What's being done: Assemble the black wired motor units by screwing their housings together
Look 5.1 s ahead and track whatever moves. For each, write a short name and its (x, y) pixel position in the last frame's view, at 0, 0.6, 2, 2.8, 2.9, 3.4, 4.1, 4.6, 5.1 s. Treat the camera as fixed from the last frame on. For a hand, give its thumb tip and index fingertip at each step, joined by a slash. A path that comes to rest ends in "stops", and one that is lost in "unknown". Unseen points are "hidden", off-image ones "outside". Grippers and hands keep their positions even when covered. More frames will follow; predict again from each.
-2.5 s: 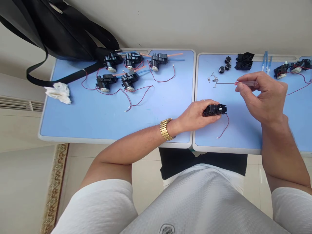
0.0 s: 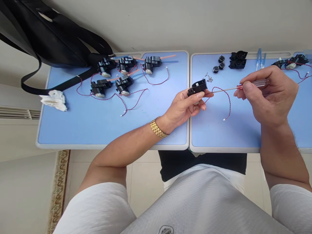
black motor unit with red wire: (197, 88) (197, 87) (205, 102) (205, 102) (205, 102) (211, 114) (212, 115) (210, 113) (210, 109)
screwdriver with clear and red handle: (239, 87) (235, 89) (255, 91) (255, 87) (255, 87) (228, 83) (221, 89) (230, 85) (238, 86)
left hand: (207, 93)/(208, 94) (207, 92)/(209, 93) (213, 109)/(210, 98) (212, 108)/(210, 100) (211, 108)/(210, 99) (212, 118)/(216, 111) (211, 119)/(216, 112) (210, 116)/(216, 109) (211, 114)/(218, 100)
right hand: (243, 82)/(242, 84) (240, 86)/(236, 86) (260, 86)/(258, 78) (258, 83)/(259, 79) (258, 83)/(259, 79) (233, 87)/(227, 82) (225, 91)/(219, 89) (232, 84)/(229, 83) (240, 82)/(239, 81)

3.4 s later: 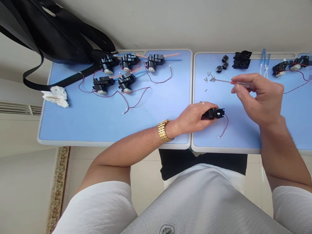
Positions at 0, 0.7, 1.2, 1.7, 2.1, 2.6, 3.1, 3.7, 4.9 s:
screwdriver with clear and red handle: (233, 83) (225, 89) (234, 85) (243, 86) (248, 87) (246, 90) (242, 93) (251, 94) (238, 101)
small metal screw: (206, 90) (205, 91) (209, 89) (214, 93) (216, 97) (215, 99) (214, 99) (212, 100) (208, 104)
left hand: (214, 118)/(219, 111) (214, 118)/(218, 112) (213, 116)/(218, 109) (214, 114)/(221, 100) (211, 114)/(222, 102) (211, 115)/(222, 104) (208, 114)/(219, 104) (211, 113)/(216, 106) (212, 113)/(216, 106)
right hand: (237, 87)/(231, 82) (229, 91)/(223, 89) (237, 84)/(234, 82) (245, 82)/(244, 81) (250, 83)/(251, 82) (249, 89)/(246, 85) (244, 93)/(242, 92) (252, 92)/(252, 88) (241, 100)/(239, 100)

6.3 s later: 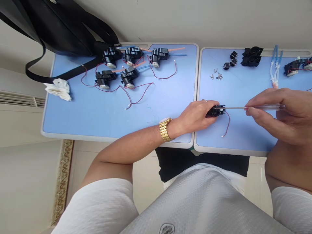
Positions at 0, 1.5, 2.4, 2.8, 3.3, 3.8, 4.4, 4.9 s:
screwdriver with clear and red handle: (246, 108) (248, 107) (251, 103) (250, 104) stops
right hand: (250, 104)/(249, 108) (244, 104)/(254, 108) stops

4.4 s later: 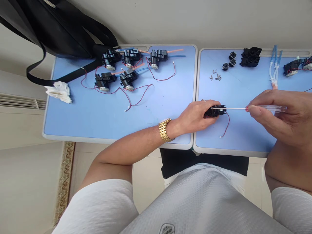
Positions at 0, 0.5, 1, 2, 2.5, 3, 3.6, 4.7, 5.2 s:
screwdriver with clear and red handle: (248, 109) (248, 108) (248, 109) (247, 110) (246, 111) (243, 111) (244, 110) (241, 110) (241, 110)
right hand: (247, 104)/(252, 111) (248, 104)/(253, 111) (247, 104)/(252, 111) (247, 105)/(253, 112) (245, 106)/(251, 112) (243, 108)/(248, 111) (243, 107)/(249, 108) (244, 109)/(246, 110) (243, 110)/(245, 108)

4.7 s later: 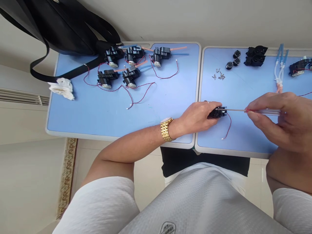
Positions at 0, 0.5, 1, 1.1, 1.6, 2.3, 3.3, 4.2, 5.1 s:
right hand: (249, 109)/(251, 110) (248, 110)/(250, 108) (247, 112)/(247, 107) (248, 111)/(250, 108) (249, 109)/(249, 107) (246, 107)/(251, 106) (250, 107)/(253, 101) (244, 107)/(259, 109) (249, 109)/(252, 104)

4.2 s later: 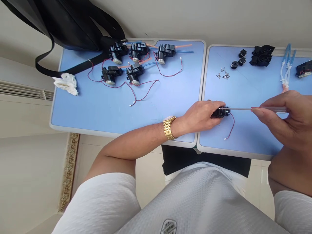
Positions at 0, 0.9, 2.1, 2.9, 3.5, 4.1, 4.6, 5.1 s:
screwdriver with clear and red handle: (253, 109) (253, 108) (253, 108) (252, 109) (252, 109) (258, 79) (239, 84) (238, 83)
left hand: (219, 116)/(224, 111) (219, 116)/(224, 111) (219, 115)/(223, 113) (219, 116)/(224, 111) (219, 115)/(225, 109) (222, 117)/(228, 107) (226, 119)/(229, 109) (223, 118)/(226, 112)
right hand: (250, 107)/(265, 109) (255, 109)/(258, 105) (253, 107)/(259, 103) (253, 111)/(257, 107) (251, 107)/(262, 109) (259, 82)/(258, 76) (240, 87)/(237, 81) (240, 87)/(236, 81)

